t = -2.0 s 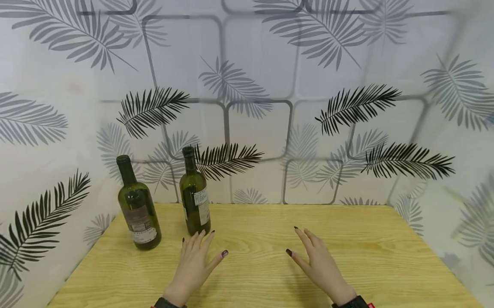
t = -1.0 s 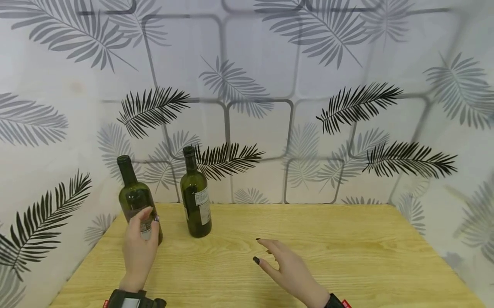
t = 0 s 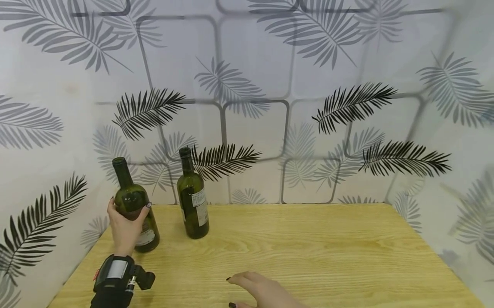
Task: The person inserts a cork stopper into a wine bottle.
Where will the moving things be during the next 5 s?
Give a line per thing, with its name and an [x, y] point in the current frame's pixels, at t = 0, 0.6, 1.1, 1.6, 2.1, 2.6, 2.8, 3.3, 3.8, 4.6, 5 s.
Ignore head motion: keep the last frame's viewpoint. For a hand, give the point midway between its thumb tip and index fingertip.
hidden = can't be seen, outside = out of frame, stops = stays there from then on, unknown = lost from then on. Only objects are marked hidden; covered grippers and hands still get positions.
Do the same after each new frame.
green wine bottle with dark label: [136, 212] [136, 212] [144, 218] [161, 225] [182, 231] [205, 237] [214, 239] [236, 244] [253, 249] [260, 251] [259, 251]
left hand: [142, 197] [142, 197] [149, 201] [165, 207] [187, 212] [208, 217] [218, 219] [237, 225] [254, 229] [257, 228] [252, 228]
right hand: [232, 280] [236, 279] [237, 278] [238, 275] [240, 274] [248, 263] [251, 260] [265, 252] [271, 247] [278, 250] [279, 256]

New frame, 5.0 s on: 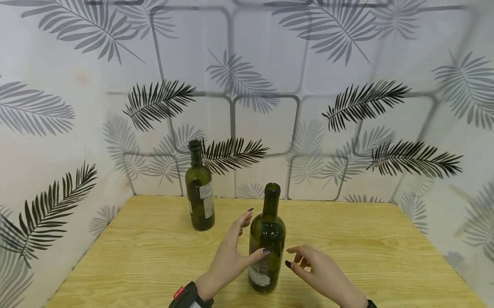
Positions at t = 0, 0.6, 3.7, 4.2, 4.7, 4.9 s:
cork stopper: hidden hidden hidden [295, 294] [298, 273] [300, 265]
left hand: [260, 223] [259, 224] [258, 222] [263, 217] [268, 214] [270, 213]
right hand: [285, 251] [277, 282] unknown

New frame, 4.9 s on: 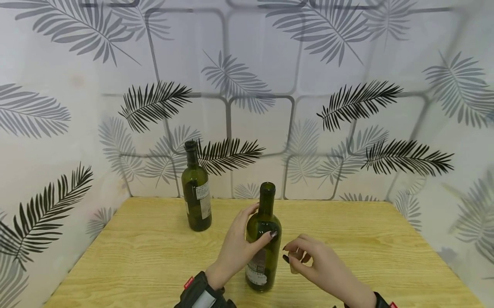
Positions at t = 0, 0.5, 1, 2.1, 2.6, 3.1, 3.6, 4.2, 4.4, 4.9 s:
cork stopper: [296, 264] [298, 230] [294, 201] [272, 177] [270, 180] stops
right hand: [284, 247] [290, 216] [291, 190] [271, 171] [268, 174] [266, 179] stops

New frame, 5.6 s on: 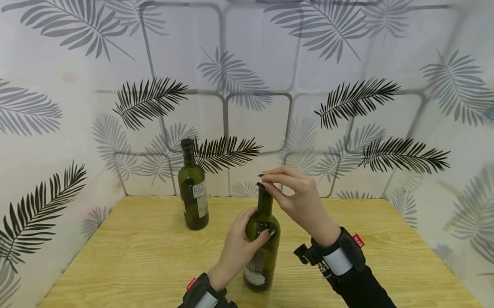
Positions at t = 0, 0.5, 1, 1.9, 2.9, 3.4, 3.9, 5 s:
green wine bottle with dark label: [262, 243] [262, 244] [263, 243] [263, 243] [262, 243] [262, 243] [265, 241] [287, 224]
cork stopper: [266, 181] [266, 180] [268, 181] [267, 181] [267, 181] [267, 180] [271, 180] [297, 166]
left hand: [266, 212] [267, 212] [267, 213] [266, 217] [246, 238] [246, 244] [247, 247] [252, 250]
right hand: [264, 181] [263, 180] [263, 180] [269, 194] [261, 223] [265, 227] [267, 226] [289, 211]

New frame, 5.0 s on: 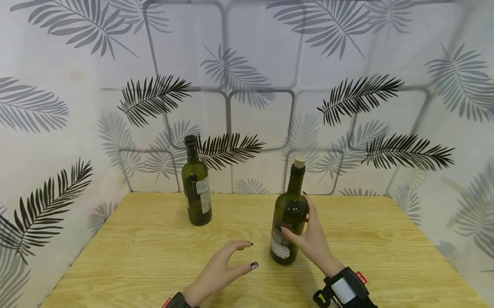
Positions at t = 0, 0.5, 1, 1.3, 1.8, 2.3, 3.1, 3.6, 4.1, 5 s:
green wine bottle with dark label: [289, 220] [299, 208] [306, 199] [308, 196] stops
cork stopper: [299, 163] [309, 153] [318, 146] [319, 144] stops
left hand: [254, 246] [257, 248] [258, 250] [259, 249] [260, 249] [263, 250] [259, 246] [258, 244] [256, 241] [248, 227]
right hand: [291, 207] [300, 196] [305, 187] [308, 185] [309, 182] [310, 182] [310, 185] [295, 193] [274, 218] [258, 250]

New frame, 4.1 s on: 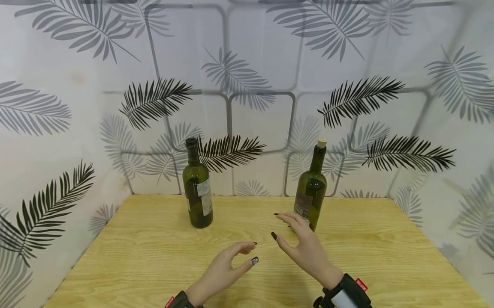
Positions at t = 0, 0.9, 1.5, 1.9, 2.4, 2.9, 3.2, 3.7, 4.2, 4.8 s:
left hand: [257, 243] [249, 229] [228, 202] [211, 189] [199, 179] [197, 174] [198, 174] [200, 175] stops
right hand: [275, 220] [259, 252] [258, 254] [257, 254] [261, 256] [257, 260] [255, 260] [258, 260] stops

